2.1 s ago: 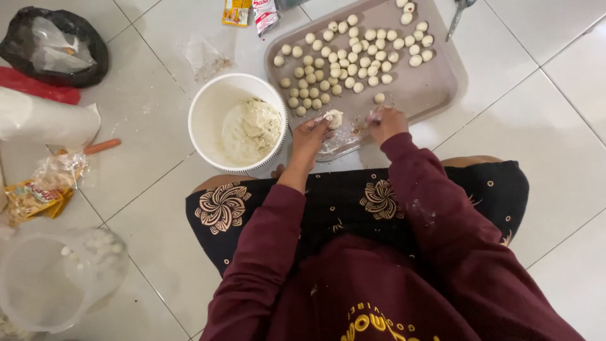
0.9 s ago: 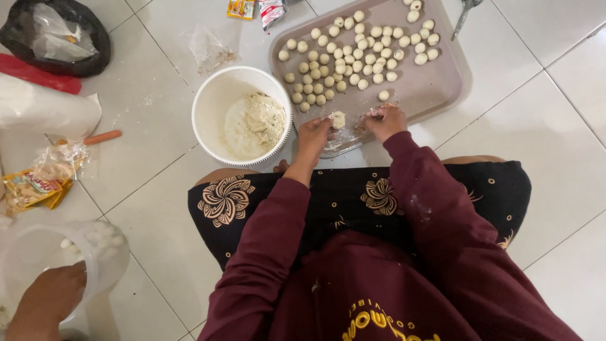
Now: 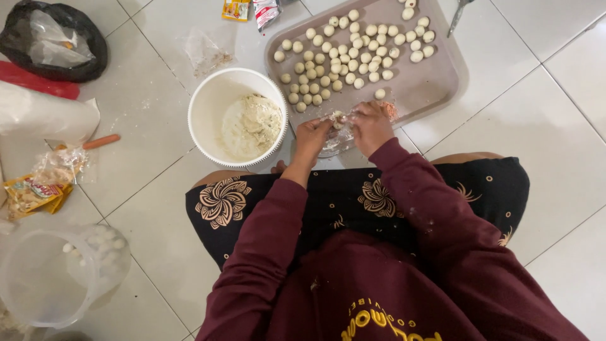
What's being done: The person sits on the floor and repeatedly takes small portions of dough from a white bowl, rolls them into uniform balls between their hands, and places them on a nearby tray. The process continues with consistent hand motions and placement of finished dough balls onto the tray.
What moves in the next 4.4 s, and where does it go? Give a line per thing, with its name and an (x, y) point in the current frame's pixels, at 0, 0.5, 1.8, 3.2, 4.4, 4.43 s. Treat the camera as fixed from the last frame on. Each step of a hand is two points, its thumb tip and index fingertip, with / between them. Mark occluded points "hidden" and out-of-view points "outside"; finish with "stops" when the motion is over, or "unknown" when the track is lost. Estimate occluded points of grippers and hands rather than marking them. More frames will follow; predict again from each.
left hand: (332, 119)/(335, 123) (335, 123)/(334, 121) (332, 121)/(335, 124) (341, 123)/(343, 126) stops
right hand: (355, 124)/(349, 124) (355, 120)/(350, 121) (403, 106)/(403, 106) (356, 122)/(353, 123) (348, 129)/(350, 120) (349, 127)/(350, 120)

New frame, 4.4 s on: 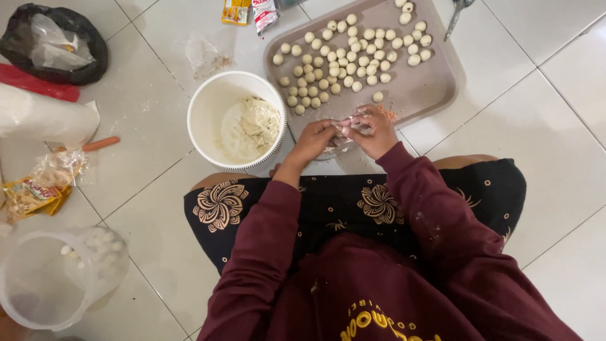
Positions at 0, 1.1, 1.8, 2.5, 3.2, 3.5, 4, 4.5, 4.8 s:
small piece of pale dough: (338, 127) (342, 128) (343, 126) (338, 124) (340, 125) (341, 121) (328, 130) stops
left hand: (338, 128)/(344, 129) (344, 128)/(348, 126) (342, 129)/(345, 126) (336, 117)/(339, 114) (333, 122)/(331, 112) (332, 118)/(338, 110) (313, 102)/(341, 101) (292, 97)/(329, 100) (328, 110)/(339, 112)
right hand: (346, 131)/(347, 124) (343, 133)/(348, 124) (349, 116)/(351, 117) (341, 126)/(347, 120) (349, 122)/(351, 118) (338, 127)/(345, 117) (334, 132)/(326, 103) (310, 180)/(307, 135) (328, 150)/(339, 100)

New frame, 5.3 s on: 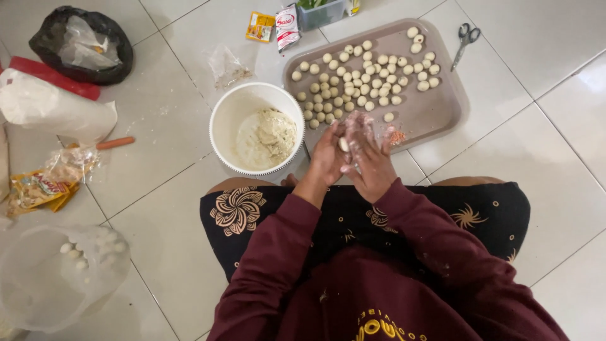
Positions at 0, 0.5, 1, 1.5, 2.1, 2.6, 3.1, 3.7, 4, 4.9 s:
small piece of pale dough: (344, 144) (346, 144) (349, 144) hidden hidden (357, 139) hidden hidden hidden (359, 137)
left hand: (335, 121)/(352, 126) (310, 115)/(340, 108) (316, 119)/(352, 120) (316, 118)/(347, 125) (323, 118)/(358, 119) (330, 118)/(366, 122) (322, 117)/(358, 118) (327, 121)/(359, 122) (328, 119)/(364, 121) (333, 121)/(360, 122)
right hand: (341, 169)/(348, 131) (326, 174)/(323, 171) (343, 174)/(351, 130) (334, 197)/(332, 154) (340, 178)/(335, 156) (347, 163)/(363, 130) (343, 178)/(338, 160) (336, 177)/(334, 153) (336, 173)/(336, 146) (357, 147)/(358, 132)

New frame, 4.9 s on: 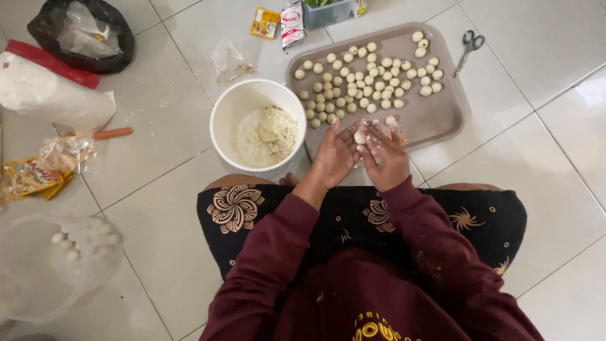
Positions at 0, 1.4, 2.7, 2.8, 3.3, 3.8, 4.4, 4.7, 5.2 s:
small piece of pale dough: (361, 137) (352, 144) (350, 147) (350, 147) hidden hidden (340, 148) (340, 143) (345, 143)
left hand: (336, 121)/(362, 123) (332, 120)/(365, 125) (324, 121)/(356, 119) (327, 118)/(360, 118) (329, 120)/(360, 121) (330, 118)/(360, 125) (331, 120)/(356, 117) (330, 120)/(353, 113) (330, 123)/(357, 119)
right hand: (358, 147)/(361, 133) (355, 158)/(349, 136) (334, 189)/(334, 157) (343, 177)/(358, 139) (332, 189)/(335, 154) (343, 167)/(340, 156) (354, 172)/(350, 160) (347, 164)/(356, 139) (347, 169)/(358, 141)

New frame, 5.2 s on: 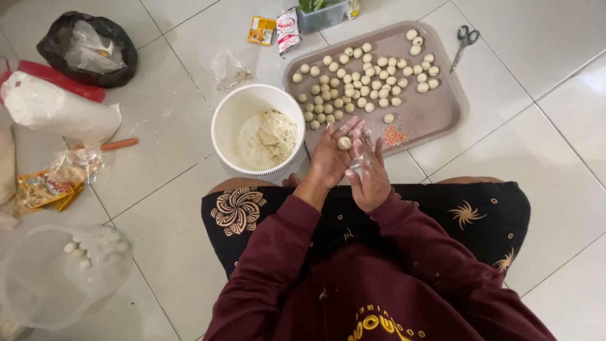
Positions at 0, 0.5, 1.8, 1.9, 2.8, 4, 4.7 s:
small piece of pale dough: (344, 143) (348, 154) (341, 151) (343, 153) (347, 142) (359, 143) (358, 152)
left hand: (328, 123)/(355, 119) (328, 122)/(348, 115) (327, 118)/(353, 113) (332, 122)/(355, 116) (329, 122)/(357, 117) (333, 124)/(362, 125) (336, 123)/(366, 127)
right hand: (346, 168)/(355, 140) (347, 161)/(351, 150) (361, 159)/(357, 138) (347, 165)/(346, 141) (356, 165)/(356, 142) (371, 166)/(370, 144) (356, 159)/(360, 149)

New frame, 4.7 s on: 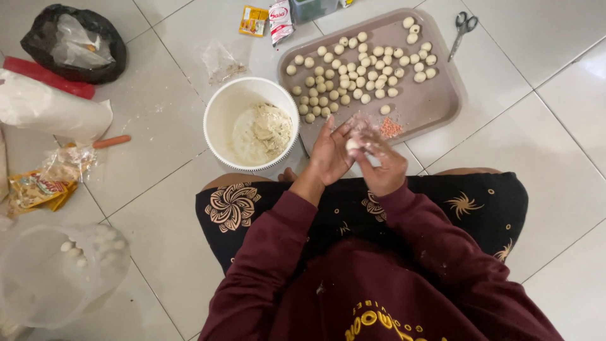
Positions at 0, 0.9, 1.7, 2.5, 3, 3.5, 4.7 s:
small piece of pale dough: (353, 146) (342, 145) (340, 150) (337, 142) (335, 148) (338, 151) (352, 151)
left hand: (331, 116)/(360, 120) (333, 118)/(365, 118) (335, 118)/(361, 119) (325, 112)/(354, 109) (320, 108)/(359, 110) (321, 115)/(355, 118) (335, 125)/(356, 133)
right hand: (351, 153)/(355, 142) (332, 168)/(336, 133) (356, 157)/(349, 147) (340, 166)/(341, 141) (347, 159)/(346, 136) (329, 166)/(340, 142) (363, 144)/(355, 140)

